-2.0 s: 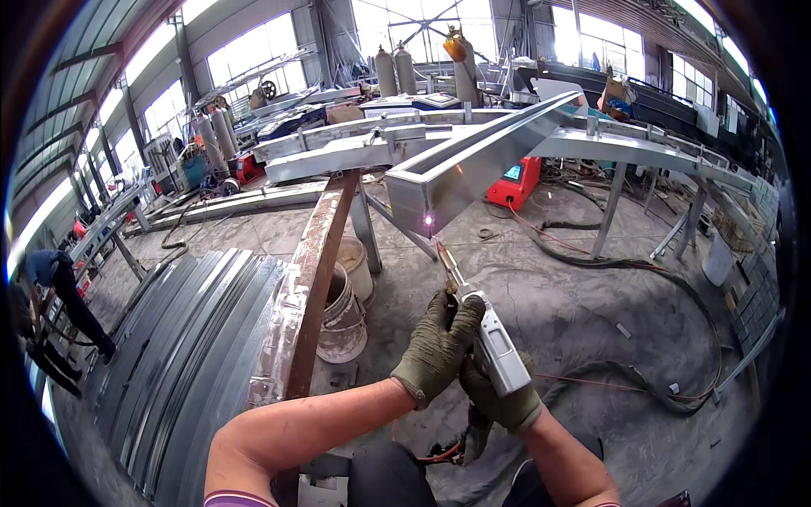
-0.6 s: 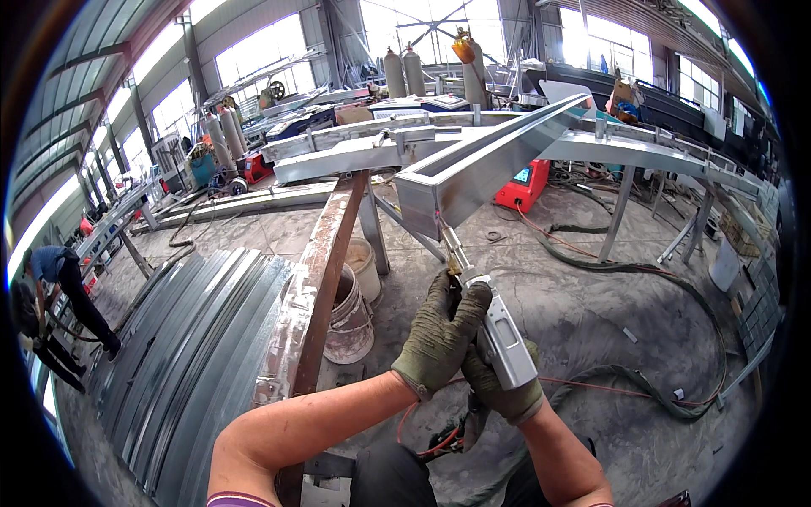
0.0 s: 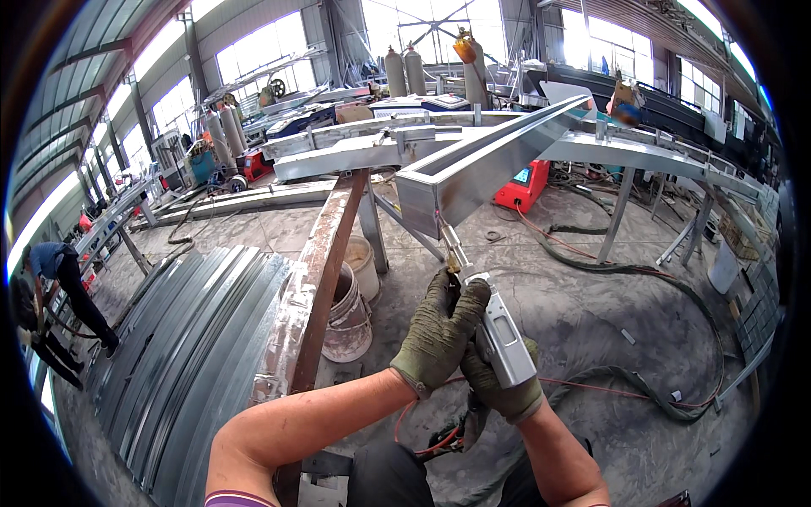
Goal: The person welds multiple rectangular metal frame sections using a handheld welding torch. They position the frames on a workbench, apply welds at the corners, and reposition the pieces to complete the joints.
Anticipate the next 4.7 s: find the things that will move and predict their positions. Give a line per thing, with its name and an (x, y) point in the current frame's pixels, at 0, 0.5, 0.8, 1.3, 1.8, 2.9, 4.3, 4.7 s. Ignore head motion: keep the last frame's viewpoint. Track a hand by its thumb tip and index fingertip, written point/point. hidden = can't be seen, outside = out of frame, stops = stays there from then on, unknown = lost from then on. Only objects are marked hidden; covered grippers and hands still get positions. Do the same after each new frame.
handheld laser welding torch: (497, 328) (496, 325) (494, 327) (519, 333) (550, 303) (539, 298) (559, 296) (540, 308)
long rectangular metal frame: (497, 152) (497, 152) (497, 152) (497, 152) (497, 152) (531, 145) (531, 148) (495, 156)
left hand: (485, 285)/(476, 275) (479, 277)/(480, 274) (479, 280)/(475, 274) (498, 308)/(489, 287) (497, 243)/(485, 191) (463, 202)/(457, 189) (485, 211)/(490, 172) (496, 388)/(474, 315)
right hand: (466, 354)/(466, 332) (465, 353)/(465, 331) (464, 352)/(466, 335) (483, 361)/(486, 341) (520, 330)/(525, 320) (514, 322)/(521, 314) (528, 318)/(535, 312) (503, 352)/(509, 333)

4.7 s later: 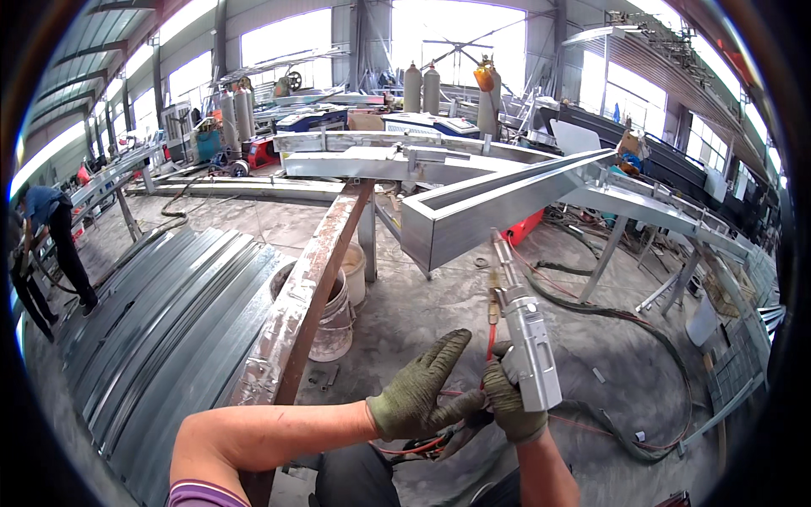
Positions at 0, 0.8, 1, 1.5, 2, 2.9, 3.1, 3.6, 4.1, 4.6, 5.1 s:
handheld laser welding torch: (525, 333) (485, 337) (482, 337) (478, 337) stops
left hand: (478, 399)/(466, 331) (473, 378)/(454, 319) (472, 376)/(455, 317) (467, 373)/(450, 315) (468, 371)/(451, 322) (468, 371)/(448, 323) (468, 371)/(450, 324) (466, 370)/(452, 325) (469, 373)/(456, 329) stops
right hand: (487, 368)/(493, 353) (446, 371)/(452, 345) (442, 376)/(448, 349) (438, 375)/(443, 357) (440, 370)/(443, 358) (441, 371)/(444, 360) (442, 370)/(444, 361) (441, 371)/(442, 365) (445, 368)/(445, 362) stops

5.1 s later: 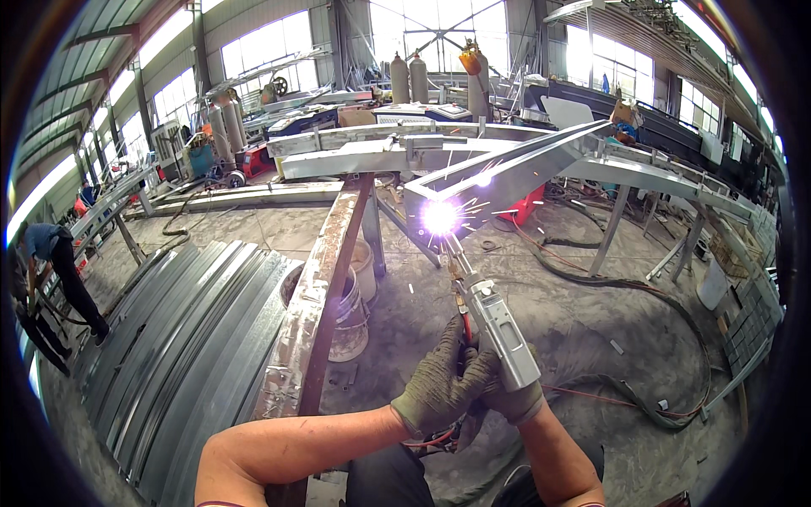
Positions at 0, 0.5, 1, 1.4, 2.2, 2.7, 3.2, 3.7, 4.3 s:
left hand: (490, 357)/(474, 318) (492, 357)/(476, 319) (486, 358)/(478, 328) (488, 357)/(483, 334) (493, 358)/(479, 325) (492, 358)/(483, 326) (492, 359)/(481, 326) (492, 358)/(482, 331) (493, 362)/(484, 333)

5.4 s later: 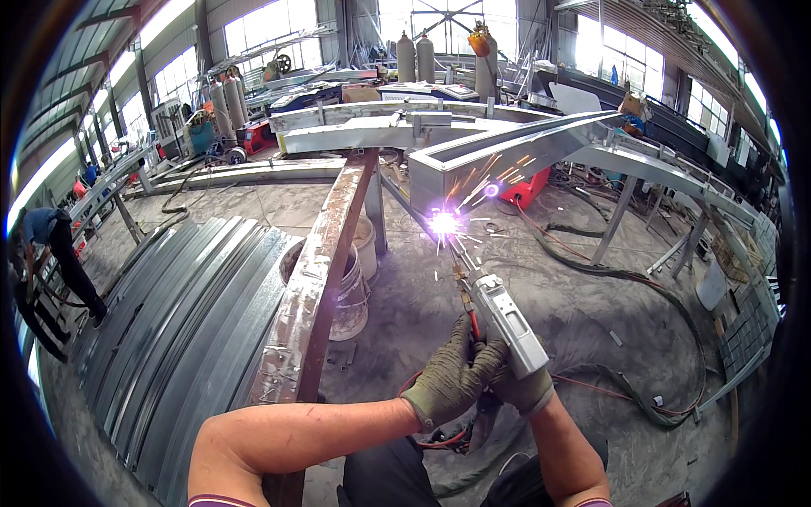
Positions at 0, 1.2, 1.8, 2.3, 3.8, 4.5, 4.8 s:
right hand: (478, 356)/(477, 349) (470, 366)/(475, 346) (471, 364)/(475, 349) (471, 362)/(475, 345) (466, 364)/(475, 342) (462, 361)/(470, 339) (460, 361)/(469, 333)

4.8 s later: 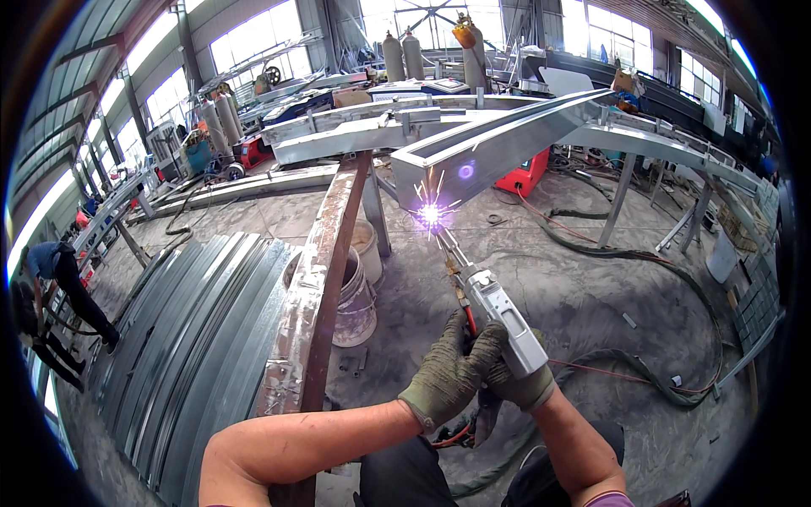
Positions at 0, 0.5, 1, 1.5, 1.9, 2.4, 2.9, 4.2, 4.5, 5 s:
handheld laser welding torch: (499, 314) (500, 316) (501, 316) (500, 316) (501, 318) (502, 317) (499, 319) (624, 297) (722, 315) hidden
left hand: (499, 329)/(490, 314) (496, 326)/(494, 316) (497, 330)/(494, 319) (497, 330)/(495, 320) (498, 330)/(494, 321) (500, 330)/(498, 318) (494, 331)/(493, 322) (454, 418)/(447, 391) (597, 458)/(575, 453) (775, 246)/(760, 205)
right hand: (465, 361)/(473, 331) (467, 363)/(474, 338) (471, 361)/(476, 342) (473, 362)/(476, 342) (473, 362)/(476, 343) (474, 362)/(477, 342) (471, 362)/(476, 341) (600, 309)/(600, 313) (704, 326)/(706, 333) unknown

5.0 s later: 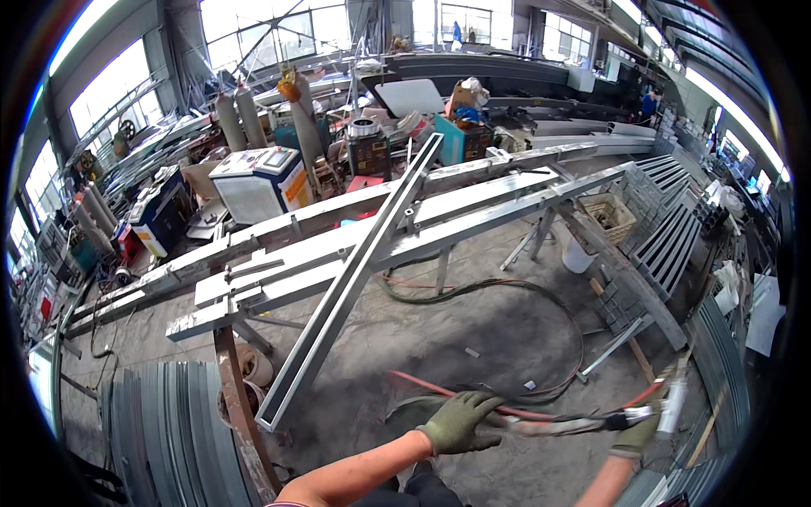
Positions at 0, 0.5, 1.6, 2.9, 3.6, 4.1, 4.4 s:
handheld laser welding torch: (670, 403) (701, 423) (599, 242) (491, 256) (513, 233) (515, 221) (513, 231)
long rectangular metal frame: (356, 270) (356, 270) (384, 241) (378, 261) (409, 278) (439, 299) (454, 307)
left hand: (495, 438)/(501, 398) (347, 393)/(334, 370) (358, 290)/(333, 277) (369, 273)/(357, 269) (375, 259)/(352, 256) (387, 248)/(369, 245) (387, 245)/(379, 239)
right hand: (654, 398)/(654, 396) (688, 420)/(697, 416) (581, 253)/(586, 251) (480, 262)/(486, 264) (498, 238)/(501, 240) (498, 230)/(502, 226) (495, 239)/(500, 235)

